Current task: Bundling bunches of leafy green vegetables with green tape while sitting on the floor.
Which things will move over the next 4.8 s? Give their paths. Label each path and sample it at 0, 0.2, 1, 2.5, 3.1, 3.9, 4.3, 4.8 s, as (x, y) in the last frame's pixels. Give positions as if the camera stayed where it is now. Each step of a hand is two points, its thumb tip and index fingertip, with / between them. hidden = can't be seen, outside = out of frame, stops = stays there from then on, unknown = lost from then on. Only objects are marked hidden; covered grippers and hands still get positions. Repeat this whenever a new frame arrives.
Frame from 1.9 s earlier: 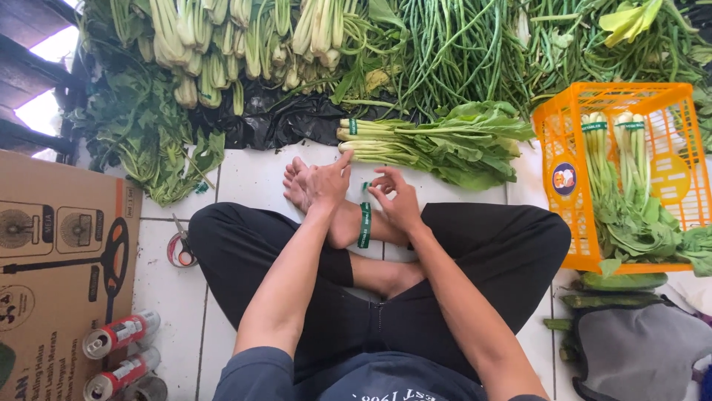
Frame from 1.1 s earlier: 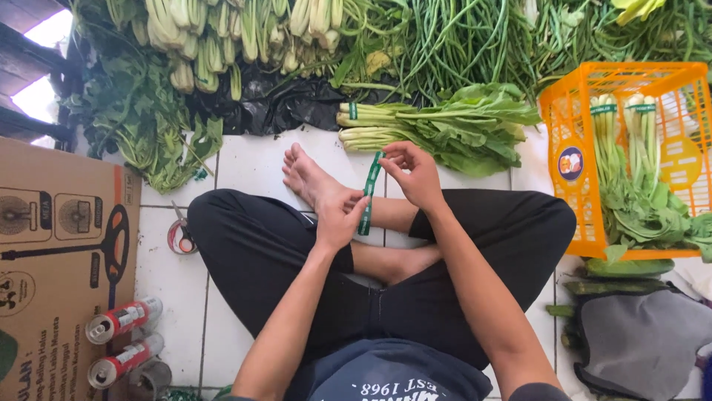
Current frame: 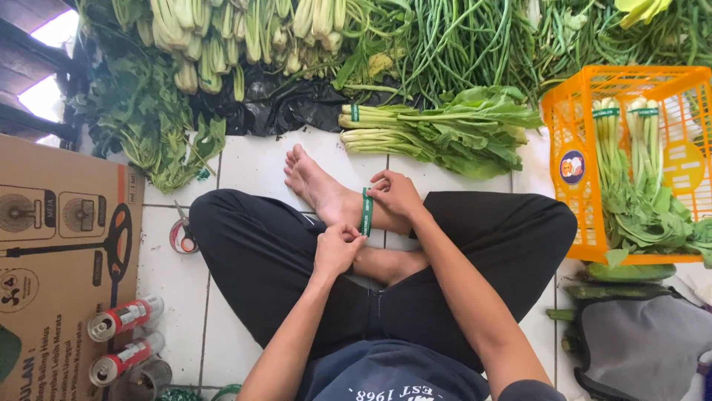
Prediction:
left hand: (362, 241)/(358, 241) (363, 245)/(359, 244) (370, 248)/(366, 246) (340, 163)/(338, 164) (340, 163)/(337, 164) (350, 169)/(342, 129) (347, 165)/(341, 122) (353, 165)/(345, 126)
right hand: (371, 196)/(372, 184) (372, 195)/(374, 184) (374, 199)/(374, 190) (359, 128)/(364, 124) (359, 125)/(363, 129) (361, 124)/(373, 119) (360, 120)/(371, 117) (359, 96)/(370, 96)

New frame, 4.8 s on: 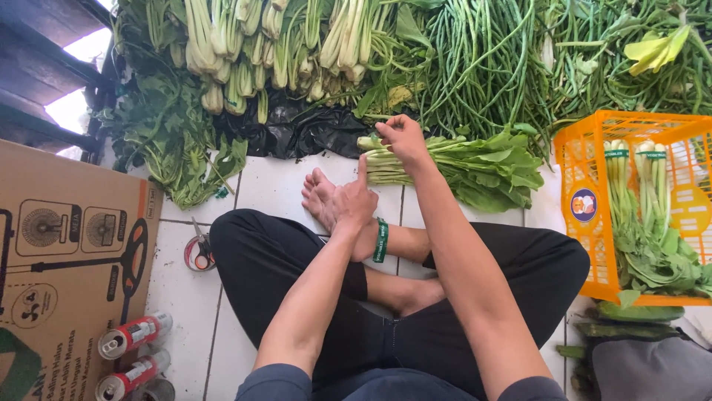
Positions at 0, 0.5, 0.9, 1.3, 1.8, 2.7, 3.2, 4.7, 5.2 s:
green tape strip: (378, 139) (371, 157) (374, 145) (364, 126) (377, 208) (381, 241) stops
left hand: (367, 192)/(362, 154) (375, 185)/(366, 151) (371, 185)/(364, 154) (369, 185)/(359, 151) (376, 194)/(377, 195) (386, 216)/(389, 210) (382, 218)/(383, 213) (396, 192)/(407, 150) (405, 197)/(410, 161)
right hand: (377, 126)/(386, 127) (373, 161)/(383, 157) (379, 135)/(390, 134) (379, 131)/(389, 125) (385, 234)/(391, 226) (382, 271)/(387, 266) (385, 274)/(390, 267) (387, 286)/(386, 281) (386, 289)/(388, 284)

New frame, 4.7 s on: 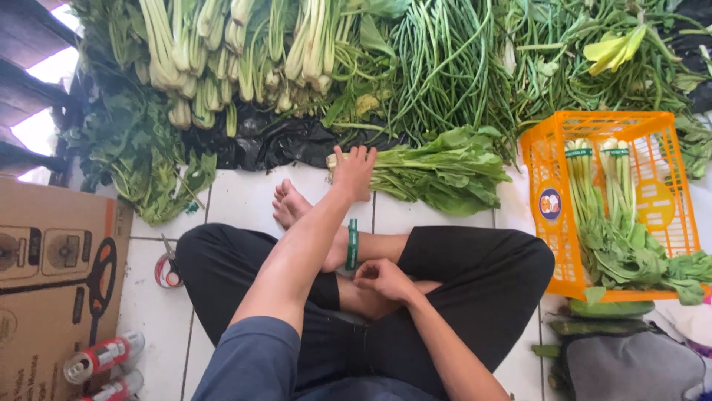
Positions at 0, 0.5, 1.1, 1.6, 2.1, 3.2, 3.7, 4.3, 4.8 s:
bunch of leafy greens: (427, 172) (424, 173) (428, 152) outside (314, 22) stops
green tape strip: (615, 151) (615, 151) (615, 151) (615, 151) (615, 151) (615, 151) (615, 151) (606, 138) (595, 140)
left hand: (363, 192)/(371, 150) (372, 196)/(376, 160) (404, 190)/(386, 174) outside outside (345, 191)/(345, 190) (341, 197)/(339, 196) stops
right hand: (355, 285)/(355, 280) (355, 288)/(358, 283) (355, 284)/(356, 278) (349, 279)/(347, 277) (348, 274)/(344, 273) (563, 167)/(594, 148) (564, 173)/(637, 153) (566, 177)/(623, 146) (574, 178)/(613, 156)

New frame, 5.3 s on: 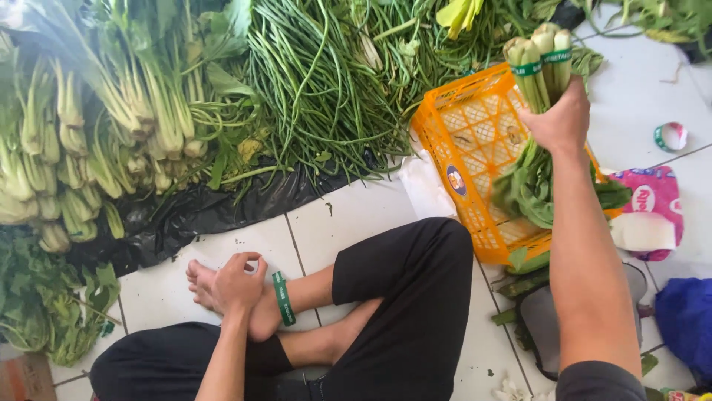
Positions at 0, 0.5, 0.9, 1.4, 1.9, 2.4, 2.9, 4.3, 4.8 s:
bundle of leafy greens: (538, 150) (465, 146) (340, 210) (328, 216) stops
bundle of leafy greens: (562, 128) (485, 102) (335, 184) (318, 193) (310, 197) stops
green tape strip: (556, 56) (345, 66) (252, 208) (246, 217) (253, 216) (247, 217) (233, 231) (256, 296) (270, 300)
left hand: (256, 259)/(254, 260) (249, 274)/(248, 272) (241, 264)/(237, 264) (248, 259)/(213, 223) (251, 256)/(231, 219) (248, 254)/(231, 220) (248, 253)/(232, 219) (271, 306)/(267, 300) (278, 323)/(272, 323)
right hand: (527, 107)/(559, 80) (402, 134)/(393, 83) (300, 222)/(282, 195) (260, 237)/(266, 205) (260, 208)/(260, 201) (250, 205)/(251, 203) (243, 230)/(245, 228) (260, 274)/(263, 269) (277, 274)/(277, 270)

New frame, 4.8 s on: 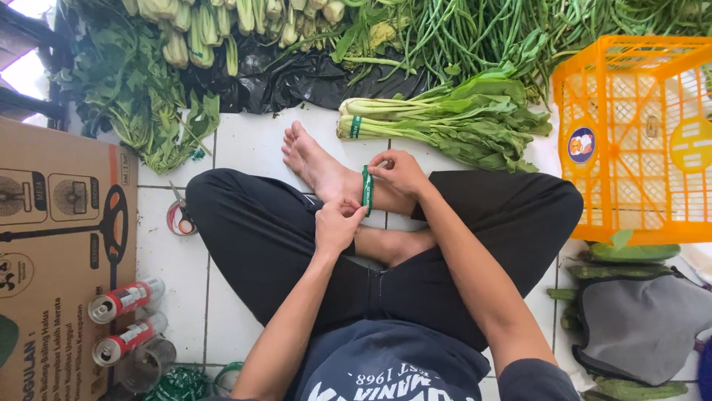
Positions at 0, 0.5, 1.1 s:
left hand: (366, 213)/(359, 211) (364, 224)/(361, 222) (358, 195)/(357, 185)
right hand: (372, 173)/(372, 169) (370, 171)/(371, 161) (370, 149)/(374, 124)

